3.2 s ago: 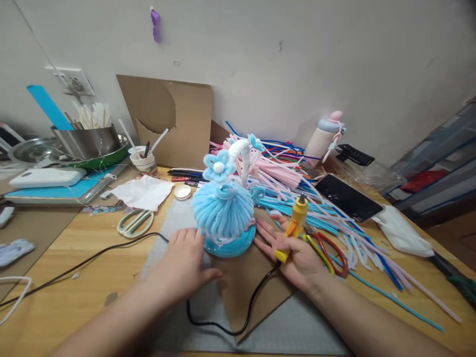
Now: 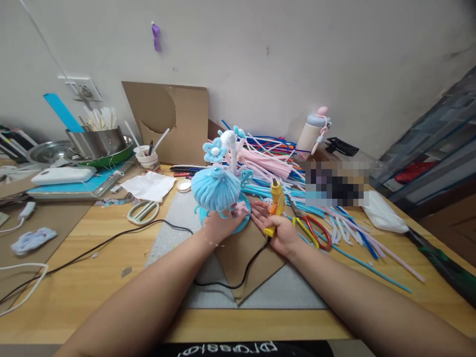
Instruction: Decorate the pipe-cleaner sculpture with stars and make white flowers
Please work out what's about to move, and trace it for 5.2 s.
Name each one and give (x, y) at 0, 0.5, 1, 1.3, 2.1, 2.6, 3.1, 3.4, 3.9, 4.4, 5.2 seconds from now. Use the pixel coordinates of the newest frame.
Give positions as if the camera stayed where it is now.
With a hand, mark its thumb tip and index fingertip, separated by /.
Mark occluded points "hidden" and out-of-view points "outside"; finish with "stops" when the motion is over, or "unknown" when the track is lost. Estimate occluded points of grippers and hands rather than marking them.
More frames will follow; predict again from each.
blue and white pipe-cleaner sculpture: hidden hidden (221, 185) (206, 190) (202, 187) (207, 183) stops
yellow hot glue gun: (276, 202) (275, 203) (273, 207) (268, 220) (281, 219) (287, 219) (282, 225) (281, 226) (280, 225) (287, 236) (285, 237)
pink pipe-cleaner star: hidden hidden (235, 210) (228, 219) (223, 219) (223, 217) (225, 217) (227, 219) (227, 218) (234, 219) (236, 223)
right hand: (266, 225)/(261, 204) (266, 225)/(261, 205) (265, 230)/(257, 207) (261, 246)/(251, 218) (264, 230)/(266, 226) (270, 232)/(273, 225) (268, 235)/(267, 236) (267, 235)/(267, 237) (268, 227)/(264, 229) (274, 245)/(268, 240) (274, 246)/(272, 251)

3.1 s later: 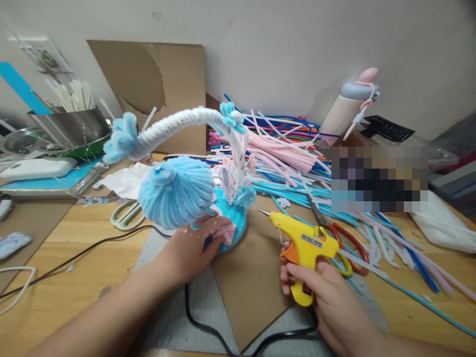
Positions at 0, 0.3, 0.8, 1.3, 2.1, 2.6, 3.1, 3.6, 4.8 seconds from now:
yellow hot glue gun: (305, 246) (303, 247) (304, 249) (320, 278) (313, 276) (312, 265) (308, 264) (306, 266) (298, 283)
pink pipe-cleaner star: (225, 230) (227, 233) (227, 232) (236, 247) (239, 255) (236, 249) (227, 238) (227, 237) (234, 242)
left hand: (219, 235)/(231, 224) (221, 235)/(231, 225) (219, 236)/(230, 227) (230, 247)/(245, 236) (234, 261)/(248, 242) (225, 254)/(239, 234) (222, 240)/(234, 225) (220, 238)/(234, 224) (226, 244)/(241, 232)
right hand: (284, 260)/(281, 257) (283, 260)/(281, 258) (286, 252)/(278, 248) (298, 292)/(288, 278) (297, 289)/(292, 292) (300, 273)/(293, 256) (293, 270)/(286, 265) (293, 274)/(285, 271) (287, 292)/(293, 302)

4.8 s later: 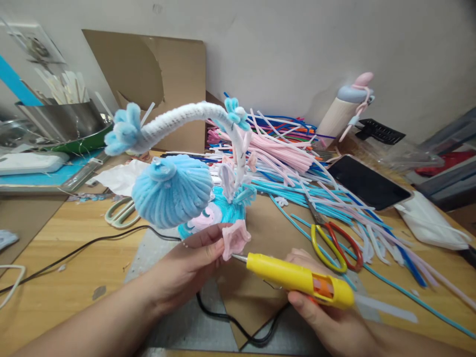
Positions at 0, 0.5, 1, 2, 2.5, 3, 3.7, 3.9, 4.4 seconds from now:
yellow hot glue gun: (297, 279) (299, 279) (305, 275) (307, 273) (306, 241) (310, 232) stops
pink pipe-cleaner star: (235, 239) (238, 240) (240, 246) (237, 243) (215, 218) (224, 228) (225, 229) (225, 229) (220, 227)
left hand: (227, 241)/(242, 229) (232, 240)/(246, 233) (237, 246)/(252, 241) (232, 246)/(246, 237) (213, 225)/(214, 219) (217, 231)/(224, 222) (219, 231)/(229, 224) (219, 230)/(228, 224) (211, 232)/(211, 209)
right hand: (287, 288)/(293, 298) (287, 289)/(295, 302) (290, 282)/(289, 290) (291, 281)/(284, 279) (303, 237)/(288, 244) (308, 221)/(294, 228) (308, 223)/(292, 221) (308, 222)/(292, 221) (305, 222)/(293, 226)

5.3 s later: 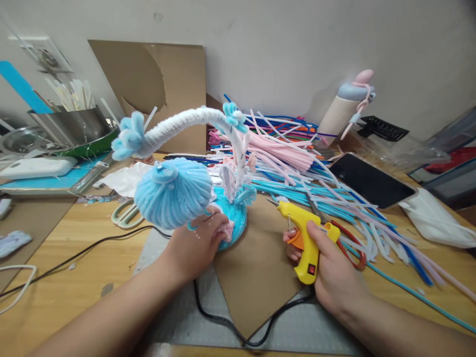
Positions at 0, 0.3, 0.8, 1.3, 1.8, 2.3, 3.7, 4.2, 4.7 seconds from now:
blue and white pipe-cleaner sculpture: (198, 189) (198, 189) (196, 189) (196, 193) (198, 192) (198, 194) (195, 193) (173, 207) (197, 195)
yellow hot glue gun: (308, 231) (305, 230) (292, 254) (291, 315) (291, 315) (291, 315) (291, 315) (291, 315) (282, 277)
left hand: (222, 230)/(228, 224) (223, 233)/(226, 220) (207, 234)/(204, 214) (210, 226)/(211, 219) (212, 226)/(212, 223) (211, 226)/(212, 221) (195, 217)/(202, 212) unknown
right hand: (304, 220)/(292, 227) (301, 220)/(290, 225) (294, 251)/(283, 256) (237, 248)/(229, 240) (229, 227)/(226, 227) (221, 231)/(223, 225) (234, 249)/(236, 235) (235, 296)/(235, 259) (277, 286)/(274, 268)

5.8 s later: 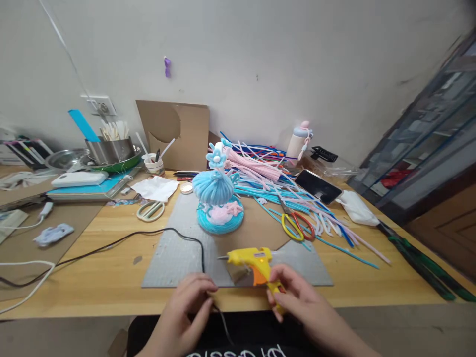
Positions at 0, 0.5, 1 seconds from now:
yellow hot glue gun: (254, 263) (178, 240) (145, 243)
right hand: (271, 291)/(271, 282) (192, 261)/(186, 249) (164, 269)/(164, 250)

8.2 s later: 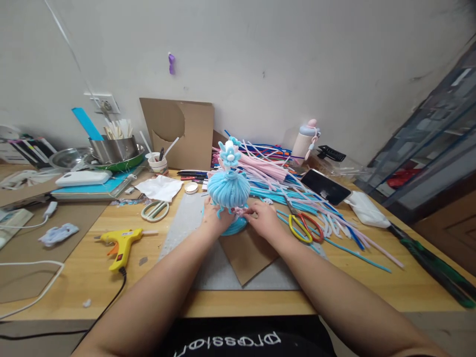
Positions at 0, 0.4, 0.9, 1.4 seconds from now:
left hand: (237, 210)/(236, 208) (229, 209)/(227, 204) (202, 207)/(201, 204) (205, 211)/(206, 207)
right hand: (244, 214)/(245, 215) (272, 198)/(266, 194) (269, 203)/(262, 199) (270, 192)/(268, 194)

